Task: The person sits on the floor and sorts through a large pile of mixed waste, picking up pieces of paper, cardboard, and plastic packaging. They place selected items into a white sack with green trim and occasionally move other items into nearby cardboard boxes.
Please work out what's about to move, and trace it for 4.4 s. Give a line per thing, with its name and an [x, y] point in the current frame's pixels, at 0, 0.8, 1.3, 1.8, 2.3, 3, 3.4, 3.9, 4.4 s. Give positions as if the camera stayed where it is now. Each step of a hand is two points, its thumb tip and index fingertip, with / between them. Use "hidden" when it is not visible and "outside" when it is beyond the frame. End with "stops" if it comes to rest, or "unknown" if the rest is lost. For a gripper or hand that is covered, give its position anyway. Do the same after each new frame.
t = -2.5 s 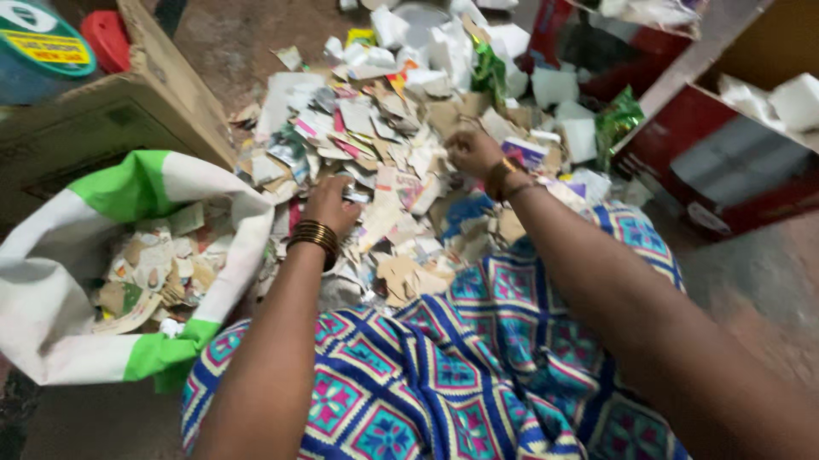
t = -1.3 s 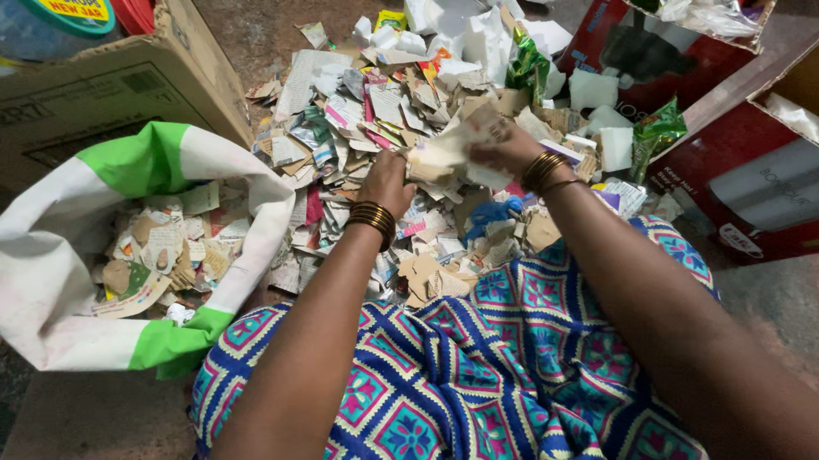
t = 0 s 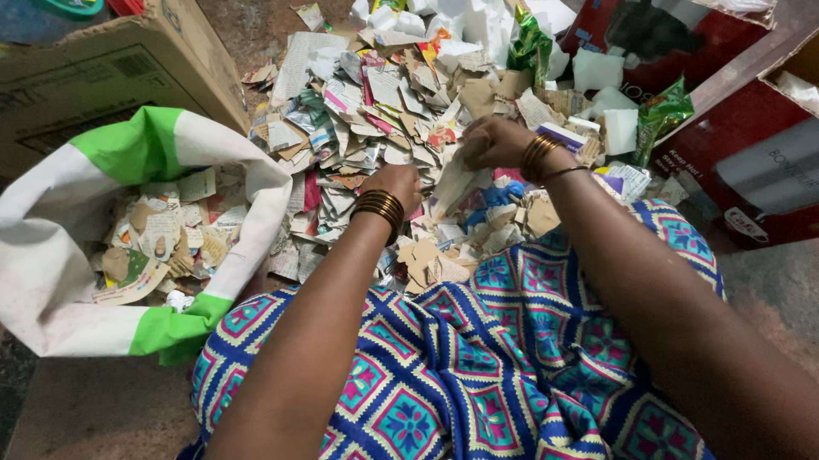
cream printed paper piece: [454, 181] [471, 160] [308, 123] [212, 166] [176, 227] hidden hidden hidden hidden
paper scrap with red picture: [443, 135] [443, 135] [443, 135] [443, 135] [443, 135] [443, 135] [462, 111] [468, 113] [445, 141]
left hand: [417, 196]/[412, 185] [417, 181]/[411, 175] [153, 167]/[153, 164] [161, 185]/[123, 162] [392, 177]/[394, 168] [414, 199]/[399, 138] [415, 182]/[413, 150] [382, 142]/[391, 137] [405, 154]/[405, 148]
right hand: [468, 170]/[461, 148] [489, 155]/[488, 142] [316, 132]/[312, 126] [208, 165]/[214, 153] [500, 126]/[498, 126] [451, 165]/[466, 117] [462, 141]/[479, 99] [481, 132]/[489, 112] [459, 150]/[458, 136]

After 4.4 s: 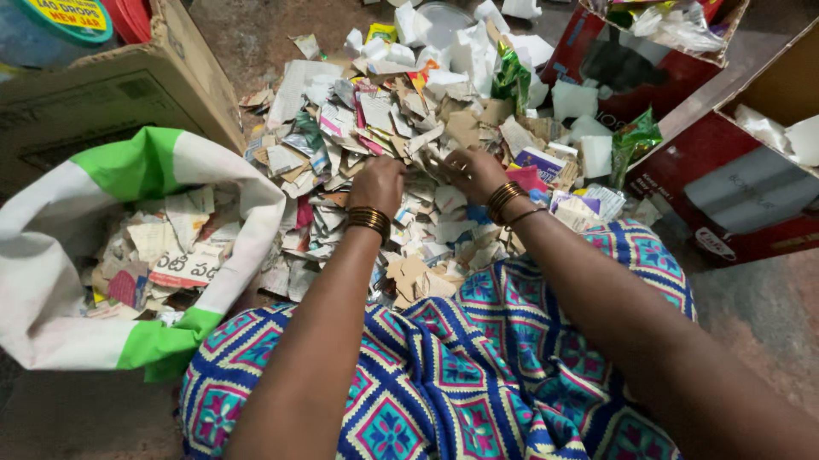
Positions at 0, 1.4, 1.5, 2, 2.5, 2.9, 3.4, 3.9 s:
paper scrap with red picture: [439, 164] [451, 162] [455, 159] [489, 146] [499, 155] [492, 151] stops
newspaper piece with pale blue patch: hidden hidden hidden [367, 195] [286, 167] [360, 173] [416, 172] [413, 152]
left hand: [401, 175]/[401, 170] [363, 209]/[365, 205] [361, 202]/[361, 201] [351, 178]/[350, 172] [276, 140]/[264, 132] [349, 177]/[357, 163] [410, 219]/[403, 193] [393, 117]/[374, 116]
right hand: [453, 173]/[452, 160] [461, 183]/[457, 172] [465, 181]/[464, 171] [493, 165]/[498, 160] [503, 172]/[511, 170] [496, 169]/[496, 150] [490, 169]/[495, 154] [498, 172]/[499, 156]

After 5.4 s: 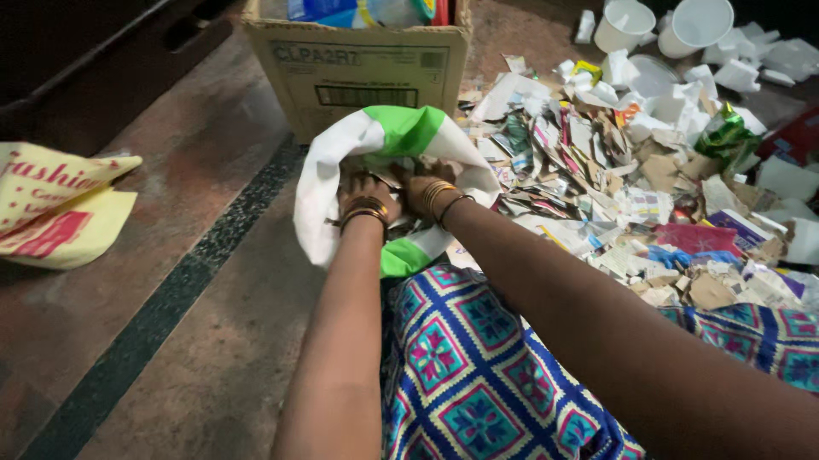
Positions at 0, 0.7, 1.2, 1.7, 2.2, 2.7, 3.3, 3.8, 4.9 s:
bright pink plastic wrapper: hidden hidden hidden hidden [536, 185] [556, 150] [553, 172] [570, 141] outside
small white printed card scrap: hidden hidden hidden hidden hidden [629, 178] [616, 191] [612, 202] [612, 202]
small pink and white wrapper: hidden hidden hidden hidden hidden hidden hidden [668, 162] outside
left hand: [396, 199]/[377, 176] [500, 141]/[496, 142] [498, 195]/[494, 195] [481, 205]/[478, 205] [533, 162]/[523, 162] [540, 173]/[526, 152] [518, 154]/[518, 145] [539, 153]/[534, 145] outside
right hand: [399, 196]/[388, 158] [561, 186]/[554, 174] [618, 202]/[615, 198] [575, 221]/[580, 221] [567, 230]/[569, 225] [629, 180]/[631, 177] [609, 198]/[604, 184] [664, 168]/[660, 162] outside

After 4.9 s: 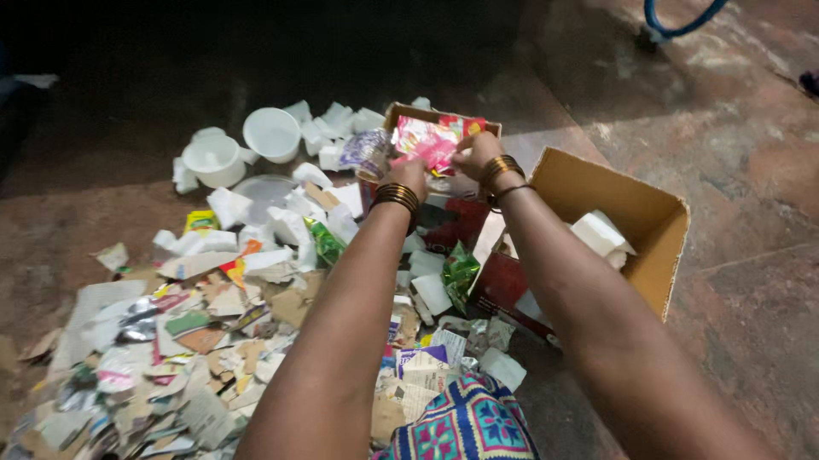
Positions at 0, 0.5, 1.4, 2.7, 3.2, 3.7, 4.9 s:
long pink plastic wrapper: hidden hidden hidden [274, 354] [272, 370] [269, 346] [423, 163]
dark pink plastic packet: [365, 351] [365, 351] [365, 351] [365, 351] [342, 346] [358, 291] [441, 168]
left hand: [423, 178]/[426, 171] [428, 168]/[419, 168] [124, 420]/[122, 407] [212, 392]/[211, 377] [245, 345]/[233, 343] [236, 317]/[203, 302] [434, 196]/[422, 193]
right hand: [453, 154]/[459, 146] [469, 172]/[467, 162] [240, 319]/[235, 315] [346, 317]/[341, 314] [360, 333]/[354, 323] [387, 284]/[387, 271] [441, 205]/[461, 209]

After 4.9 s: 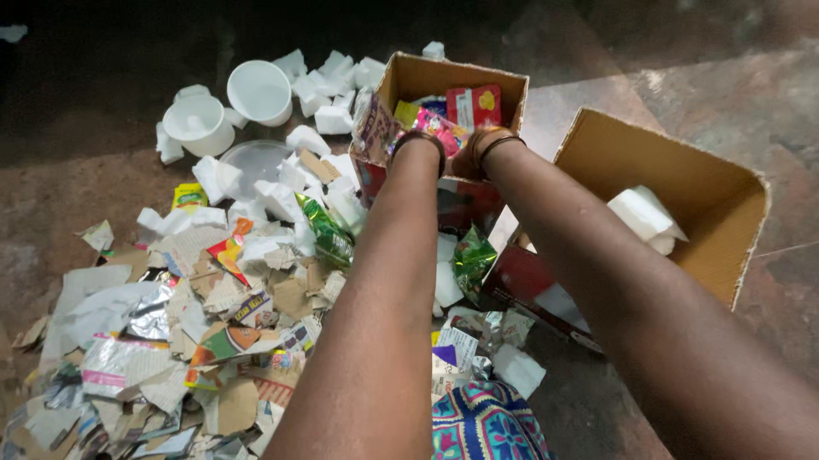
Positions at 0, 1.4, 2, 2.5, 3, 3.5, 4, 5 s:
long pink plastic wrapper: [435, 129] [405, 180] stops
dark pink plastic packet: [456, 135] [445, 159] stops
large newspaper sheet with yellow stripe: outside outside outside [254, 361] [216, 417] [212, 446] outside [231, 409]
crumpled grey newspaper piece: hidden hidden hidden hidden [237, 366] [295, 361] [305, 339] [268, 361]
left hand: [448, 167]/[434, 163] outside/[186, 440] [157, 416]/[149, 399] [218, 441]/[210, 409] [205, 436]/[213, 410] outside/[178, 452] outside outside/[206, 428]
right hand: [455, 177]/[478, 181] [313, 381]/[294, 364] [240, 400]/[226, 362] [302, 300]/[295, 286] [242, 398]/[234, 365] [287, 342]/[286, 323] [308, 338]/[304, 318] [284, 396]/[276, 369]

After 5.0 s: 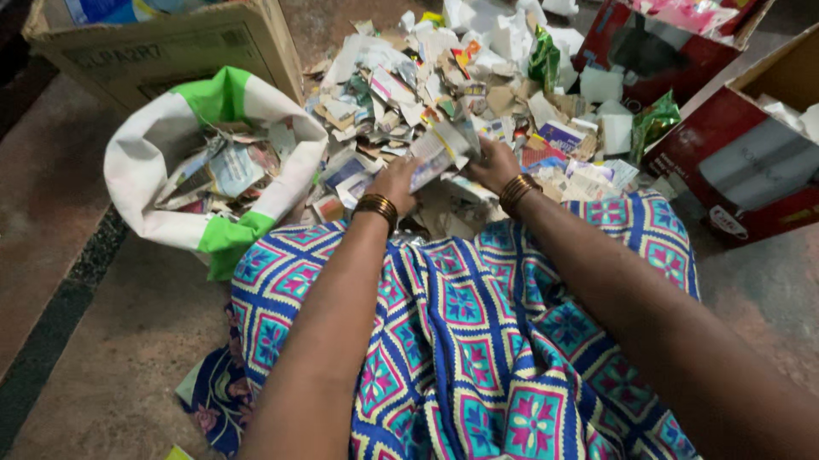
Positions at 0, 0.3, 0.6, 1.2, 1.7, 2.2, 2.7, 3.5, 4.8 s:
large newspaper sheet with yellow stripe: [439, 151] [403, 133] [397, 93] [187, 150] [194, 185] [207, 182] [194, 175] stops
crumpled grey newspaper piece: [468, 134] [463, 128] [457, 90] [202, 129] [174, 160] [222, 168] hidden hidden hidden
white sack with green trim: [214, 169] [214, 169] [214, 169] [214, 169] [193, 164] [176, 167] [205, 169] stops
left hand: [410, 197]/[419, 156] [388, 163]/[388, 142] [372, 129]/[382, 95] [198, 170]/[195, 160] [217, 218]/[217, 217] [210, 236]/[218, 234] [310, 170]/[293, 135] [407, 176]/[406, 147] [421, 172]/[421, 146]
right hand: [468, 165]/[468, 145] [466, 157]/[470, 139] [453, 121]/[456, 106] [235, 144]/[202, 108] [210, 174]/[162, 157] [243, 227]/[209, 226] [309, 106]/[292, 101] [484, 148]/[479, 141] [485, 108]/[488, 110]

